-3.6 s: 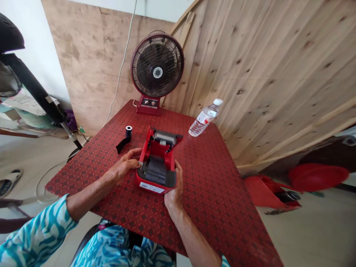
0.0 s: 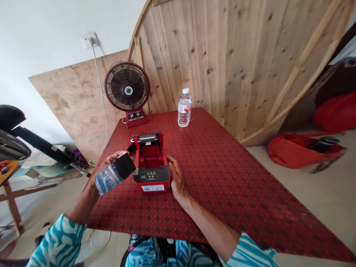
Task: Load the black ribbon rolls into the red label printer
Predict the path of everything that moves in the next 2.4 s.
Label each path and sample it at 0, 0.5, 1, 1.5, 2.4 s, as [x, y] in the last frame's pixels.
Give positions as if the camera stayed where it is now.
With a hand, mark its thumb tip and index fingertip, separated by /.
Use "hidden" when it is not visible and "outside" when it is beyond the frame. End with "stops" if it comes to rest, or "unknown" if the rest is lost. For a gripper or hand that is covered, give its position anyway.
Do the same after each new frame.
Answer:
black ribbon roll: [124, 165] [151, 158] [152, 163] [152, 164] [151, 166]
left hand: [123, 156]/[129, 155] [151, 161]/[155, 154] [154, 164]/[157, 163] [150, 181]/[151, 171] [148, 188]/[152, 186]
right hand: [170, 162]/[166, 157] [170, 162]/[165, 156] [170, 163]/[165, 156] [170, 163]/[165, 157] [173, 155]/[170, 149]

